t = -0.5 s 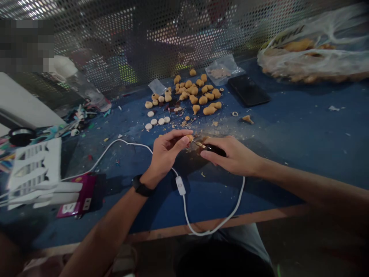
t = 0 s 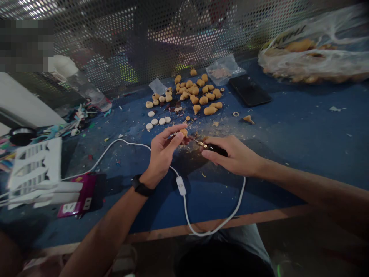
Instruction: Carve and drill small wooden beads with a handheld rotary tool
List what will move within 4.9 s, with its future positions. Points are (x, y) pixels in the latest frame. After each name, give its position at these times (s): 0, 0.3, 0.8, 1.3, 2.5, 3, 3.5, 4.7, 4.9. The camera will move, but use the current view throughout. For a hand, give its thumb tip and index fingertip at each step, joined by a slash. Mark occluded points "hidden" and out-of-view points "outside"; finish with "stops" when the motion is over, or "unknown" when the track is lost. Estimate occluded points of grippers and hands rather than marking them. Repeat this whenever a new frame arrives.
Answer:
hollow tan wooden bead: (183, 133) (187, 134) (188, 141) (193, 146) (196, 149) stops
left hand: (186, 133)/(186, 127) (192, 138)/(187, 130) (194, 144)/(189, 131) (192, 149)/(196, 136) (195, 150)/(197, 133) (195, 151)/(198, 131) (196, 151)/(199, 131) stops
right hand: (200, 152)/(208, 158) (201, 149)/(207, 155) (203, 150)/(207, 147) (213, 145)/(214, 146) (216, 143)/(218, 142) (216, 142)/(217, 142) (215, 143)/(216, 141) (215, 143)/(218, 143) (216, 145)/(218, 144)

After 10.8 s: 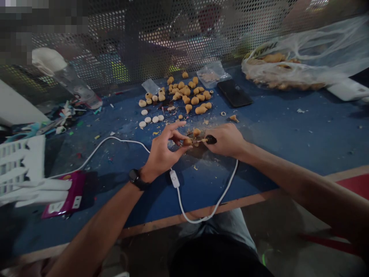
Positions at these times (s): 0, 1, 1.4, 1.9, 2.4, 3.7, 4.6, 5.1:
black corded rotary tool: (210, 139) (209, 137) (209, 138) (208, 141) (211, 144) (191, 175) (209, 142) (211, 138)
hollow tan wooden bead: (187, 142) (181, 133) (184, 135) (184, 137) (190, 144) (182, 137) (185, 139) (192, 145)
left hand: (191, 146)/(187, 123) (187, 137)/(179, 125) (190, 140)/(177, 120) (190, 140)/(176, 118) (197, 147)/(194, 142) (186, 140)/(184, 131) (189, 140)/(186, 136) (195, 147)/(192, 139)
right hand: (205, 140)/(209, 142) (197, 138)/(200, 143) (195, 139)/(203, 147) (195, 142)/(205, 150) (198, 148)/(205, 152) (186, 183)/(179, 180) (197, 138)/(200, 142) (194, 143)/(204, 143)

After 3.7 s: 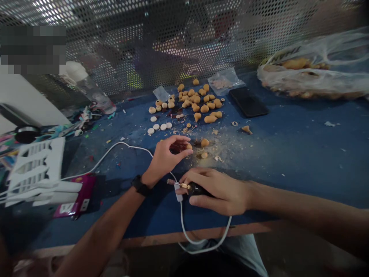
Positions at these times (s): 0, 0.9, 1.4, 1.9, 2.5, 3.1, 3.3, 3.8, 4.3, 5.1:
black corded rotary tool: (196, 190) (218, 156) (220, 152) (222, 153) (224, 152) (233, 136) (229, 132) (223, 138) (224, 140) (241, 151)
hollow tan wooden bead: (189, 147) (192, 150) (198, 158) (199, 161) (199, 159) (191, 146) (187, 143) (163, 129) (156, 127) (160, 125)
left hand: (193, 150)/(191, 141) (196, 151)/(193, 147) (202, 161)/(199, 152) (199, 163)/(201, 151) (200, 160)/(200, 150) (193, 148)/(193, 141) (186, 141)/(190, 138) (165, 127)/(164, 125) (156, 123)/(155, 121) (157, 121)/(159, 120)
right hand: (189, 202)/(183, 196) (204, 152)/(208, 156) (201, 156)/(212, 156) (199, 163)/(211, 157) (199, 164)/(215, 156) (212, 138)/(224, 139) (217, 134)/(220, 129) (217, 139)/(216, 132) (223, 129)/(221, 128) (180, 136)/(177, 137)

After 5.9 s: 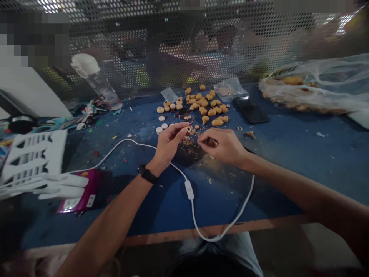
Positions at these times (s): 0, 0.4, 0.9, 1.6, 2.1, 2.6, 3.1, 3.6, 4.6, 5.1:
hollow tan wooden bead: (189, 129) (200, 140) (202, 144) (200, 142) (200, 143) (201, 143) (200, 143) (200, 143) (204, 142) (206, 140)
tiny pinkish-brown bead cap: (199, 140) (207, 139) (205, 141) (202, 140) (203, 140) (204, 141) (204, 141) (204, 141) (202, 142) (204, 139)
left hand: (189, 128)/(189, 125) (202, 143)/(200, 135) (205, 148)/(202, 138) (203, 144)/(200, 135) (204, 145)/(200, 136) (205, 149)/(199, 136) (205, 149)/(198, 135) (205, 149)/(199, 135) (204, 142)/(203, 134) (191, 127)/(205, 140)
right hand: (200, 142)/(200, 145) (209, 139)/(206, 140) (211, 144)/(202, 144) (209, 146)/(199, 141) (209, 145)/(201, 142) (208, 143)/(203, 142) (208, 143)/(202, 143) (208, 143)/(202, 142) (203, 145)/(203, 141) (206, 142)/(202, 138)

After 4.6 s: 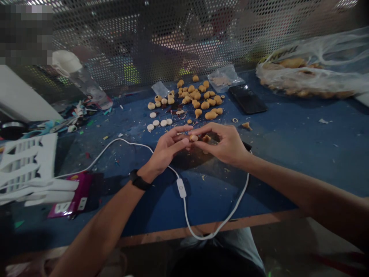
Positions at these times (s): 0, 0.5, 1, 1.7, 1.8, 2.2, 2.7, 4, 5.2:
left hand: (192, 139)/(192, 130) (179, 123)/(196, 136) (180, 124)/(196, 136) (192, 136)/(192, 133) (192, 136)/(189, 134) (188, 134)/(186, 132) (185, 135)/(186, 133) (180, 141)/(180, 133) (179, 142)/(180, 137)
right hand: (193, 141)/(192, 137) (195, 139)/(190, 134) (196, 138)/(189, 133) (197, 136)/(192, 131) (196, 137)/(191, 131) (196, 136)/(192, 129) (197, 136)/(191, 130) (202, 139)/(193, 129) (188, 160)/(189, 159)

